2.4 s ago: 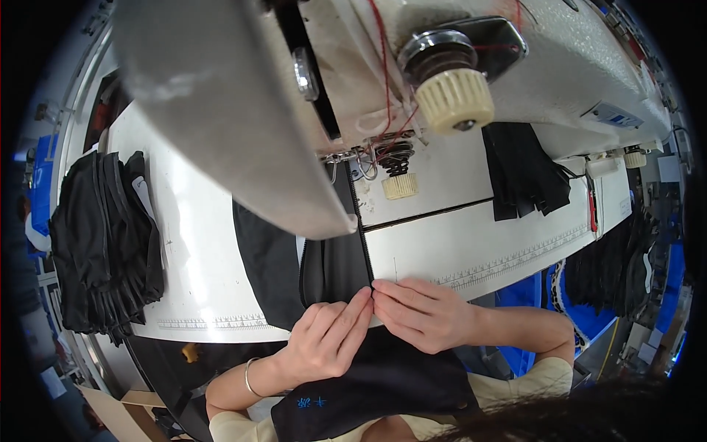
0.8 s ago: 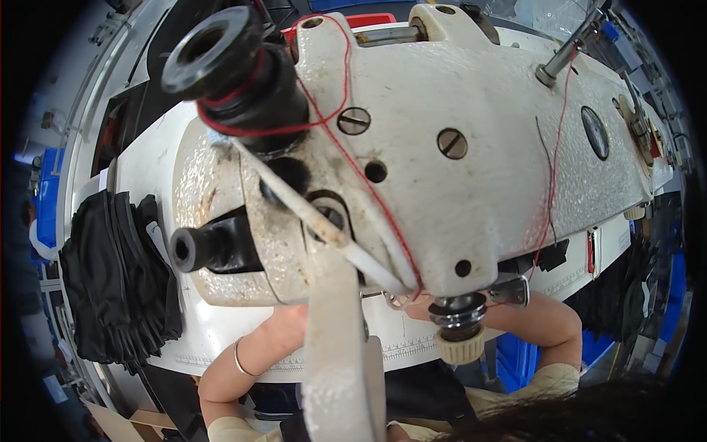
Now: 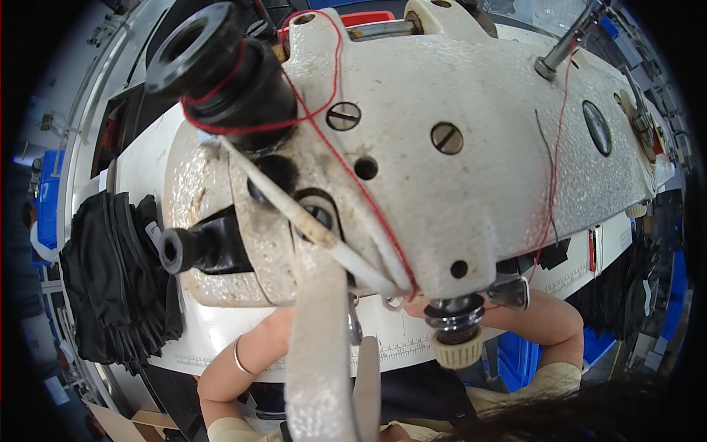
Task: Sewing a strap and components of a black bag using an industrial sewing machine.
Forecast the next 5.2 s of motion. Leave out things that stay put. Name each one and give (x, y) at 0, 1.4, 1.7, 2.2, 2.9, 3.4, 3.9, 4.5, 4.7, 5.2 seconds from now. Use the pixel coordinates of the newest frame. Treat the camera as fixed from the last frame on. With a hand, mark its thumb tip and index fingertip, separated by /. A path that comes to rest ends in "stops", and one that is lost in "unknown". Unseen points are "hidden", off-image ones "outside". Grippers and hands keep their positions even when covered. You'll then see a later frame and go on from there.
black fabric pouch with grey stripe: hidden (255, 180) (283, 287) (613, 308) (621, 295) stops
black fabric pouch with grey stripe and white label: (116, 267) (116, 267) (116, 267) (116, 267) (116, 267) (116, 267) (67, 110) (276, 306) (264, 298) (241, 315)
left hand: (338, 301)/(351, 284) (337, 244)/(340, 235) (349, 375)/(355, 370) (363, 375)/(369, 345) (360, 353)/(362, 341) (127, 376)/(117, 366) (127, 269)/(122, 258) (322, 340)/(306, 312) (319, 304)/(304, 300) (253, 278)/(249, 274)
right hand: (399, 291)/(386, 278) (382, 267)/(385, 256) (371, 286)/(356, 289) (604, 361)/(616, 339) (529, 319)/(535, 317) (156, 337)/(130, 318) unknown

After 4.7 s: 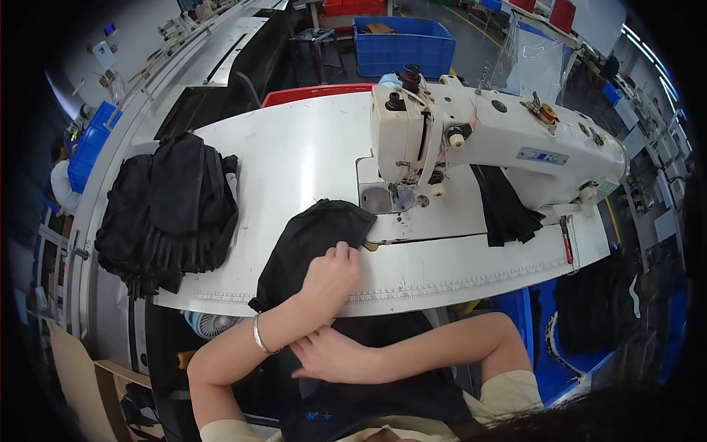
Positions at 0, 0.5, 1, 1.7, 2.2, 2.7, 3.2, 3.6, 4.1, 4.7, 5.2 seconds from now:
black fabric pouch with grey stripe and white label: (309, 252) (291, 254) (355, 243) (364, 237) (355, 214) stops
left hand: (353, 265)/(342, 259) (329, 204)/(331, 197) (373, 187)/(376, 177) (342, 169)/(344, 164) (406, 269)/(419, 258) (474, 205)/(481, 191) (468, 183)/(469, 178) (470, 181)/(473, 174) (463, 175)/(462, 168) (463, 173)/(464, 164) (478, 173)/(478, 169)
right hand: (295, 364)/(294, 333) (340, 270)/(334, 253) (391, 289)/(379, 263) (443, 280)/(444, 273) (490, 163)/(490, 147) (487, 162)/(488, 146) (491, 167)/(491, 157) (489, 170)/(488, 160) (483, 162)/(483, 149) (475, 165)/(475, 148) (515, 204)/(513, 183)

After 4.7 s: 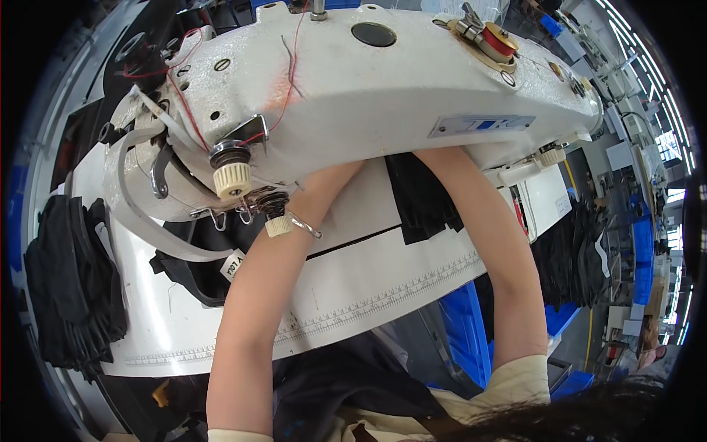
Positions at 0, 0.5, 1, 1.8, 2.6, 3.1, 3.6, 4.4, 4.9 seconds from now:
black fabric pouch with grey stripe and white label: (201, 265) (201, 265) (201, 265) (201, 265) (201, 265) (201, 265) (177, 229) hidden hidden
black zipper strip: hidden hidden (390, 350) (280, 367) (300, 416) (320, 372) (294, 302) hidden hidden
left hand: (368, 130)/(368, 118) (385, 131)/(386, 124) (348, 368)/(354, 353) (276, 369)/(268, 353) (143, 397)/(141, 393) (273, 336)/(274, 315) (242, 265)/(237, 246) (239, 255)/(249, 246) (252, 276)/(263, 258)
right hand: (383, 117)/(381, 95) (444, 170)/(439, 142) (410, 353)/(392, 321) (295, 366)/(283, 356) (491, 324)/(460, 326) (318, 380)/(308, 371) (309, 255)/(287, 230) (312, 274)/(311, 266) (308, 283)/(299, 274)

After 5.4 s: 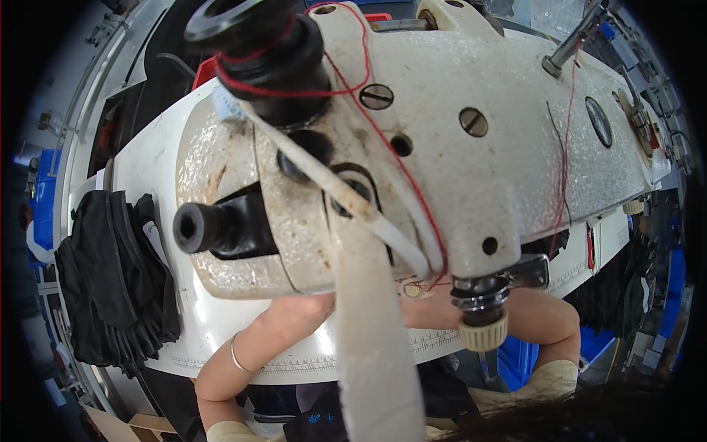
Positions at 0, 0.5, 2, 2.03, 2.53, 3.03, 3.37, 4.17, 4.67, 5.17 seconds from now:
black fabric pouch with grey stripe and white label: hidden hidden (268, 251) (265, 251) (264, 274) (275, 302) (265, 300) (293, 269) (300, 300) (305, 304)
left hand: (330, 295)/(347, 275) (332, 291)/(350, 274) (322, 290)/(322, 281) (324, 286)/(324, 278) (345, 285)/(354, 269) (345, 306)/(365, 286) (342, 303)/(362, 282) (332, 347)/(334, 343) (346, 371)/(335, 362) (327, 367)/(337, 357)
right hand: (392, 301)/(388, 292) (399, 304)/(399, 296) (407, 291)/(392, 280) (404, 292)/(388, 282) (399, 297)/(382, 281) (404, 316)/(387, 294) (405, 315)/(388, 294) (402, 352)/(380, 353) (398, 401)/(375, 368) (396, 381)/(378, 367)

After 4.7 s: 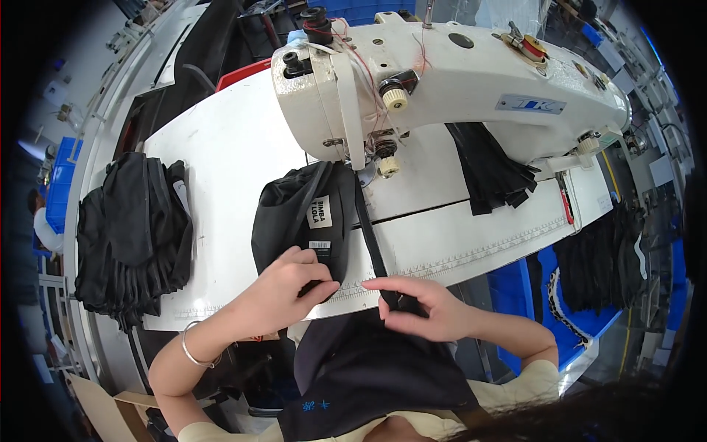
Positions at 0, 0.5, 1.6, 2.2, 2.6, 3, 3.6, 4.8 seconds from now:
black fabric pouch with grey stripe and white label: (300, 223) (304, 226) (317, 236) (313, 239) (315, 242) (315, 240) (290, 247) hidden
black zipper strip: (372, 249) (371, 245) (371, 261) (368, 255) (370, 252) (370, 250) hidden (399, 276)
left hand: (337, 295)/(327, 288) (320, 292)/(328, 274) (351, 312)/(365, 294) (340, 305)/(355, 287) (353, 309)/(365, 290) (354, 310)/(366, 290) (348, 300)/(363, 275) (333, 228)/(341, 214)
right hand: (387, 329)/(363, 284) (385, 314)/(366, 284) (398, 323)/(386, 303) (398, 329)/(387, 309) (397, 330)/(386, 309) unknown

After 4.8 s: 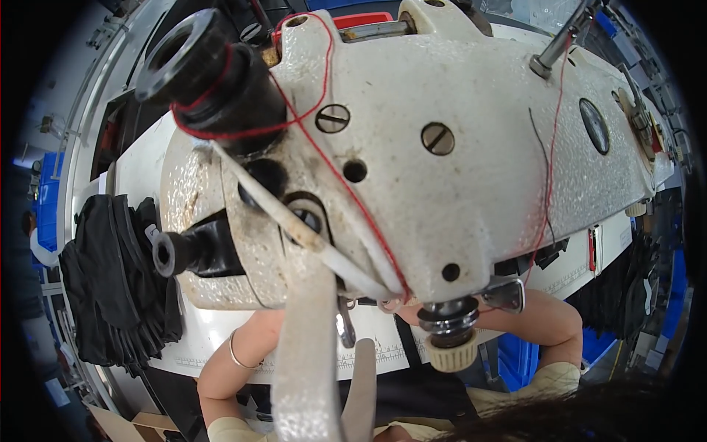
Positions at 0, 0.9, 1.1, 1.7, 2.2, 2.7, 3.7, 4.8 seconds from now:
black fabric pouch with grey stripe and white label: hidden hidden hidden (276, 303) (226, 307) (229, 293) (231, 249) (246, 256)
black zipper strip: (407, 340) (418, 336) (420, 336) (393, 356) (350, 314) (343, 307) (369, 290) (378, 327)
left hand: (331, 278)/(340, 265) (324, 263)/(336, 250) (316, 249)/(323, 237) (275, 301)/(278, 302) (323, 293)/(306, 252) (314, 267)/(320, 243) (301, 306)/(300, 268) (188, 313)/(206, 284)
right hand: (400, 298)/(401, 292) (391, 275)/(388, 262) (390, 258)/(389, 249) (345, 338)/(352, 333) (332, 288)/(324, 280) (373, 323)/(351, 313) (390, 352)/(368, 341) (305, 275)/(293, 263)

